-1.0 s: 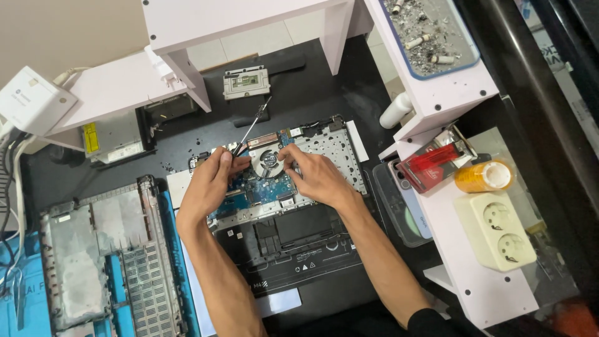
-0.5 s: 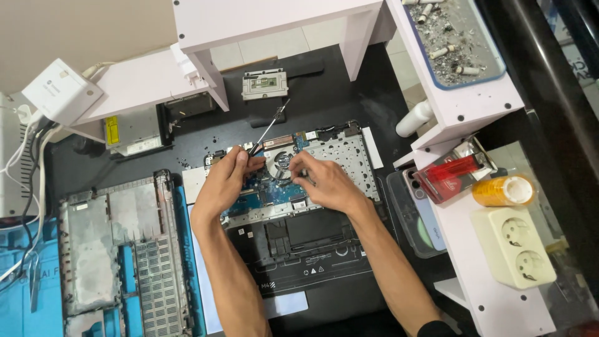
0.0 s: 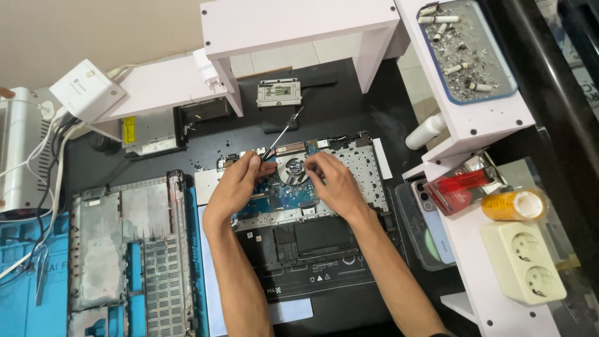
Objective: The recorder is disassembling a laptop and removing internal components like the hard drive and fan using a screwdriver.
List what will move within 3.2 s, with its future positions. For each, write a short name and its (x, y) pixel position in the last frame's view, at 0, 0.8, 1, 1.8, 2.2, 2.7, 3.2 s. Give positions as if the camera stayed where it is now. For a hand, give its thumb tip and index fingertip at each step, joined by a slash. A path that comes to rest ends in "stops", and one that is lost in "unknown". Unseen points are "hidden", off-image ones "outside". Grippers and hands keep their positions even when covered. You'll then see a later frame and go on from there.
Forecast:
silver laptop cooling fan: (293, 170) (291, 174) (290, 175) (293, 180) (314, 156) (283, 99) (278, 99)
black-handled screwdriver: (273, 145) (262, 140) (260, 139) (259, 139) (245, 142) (242, 140) (238, 143)
left hand: (256, 155)/(263, 163) (249, 152)/(259, 165) (248, 151)/(258, 165) (245, 153)/(259, 163) (233, 155)/(245, 171) (230, 155)/(241, 171) (227, 161)/(235, 174)
right hand: (307, 171)/(309, 164) (310, 173)/(313, 151) (307, 175)/(309, 155) (309, 178)/(304, 161) (329, 147)/(330, 138) (292, 85)/(294, 80) (297, 144)/(295, 127)

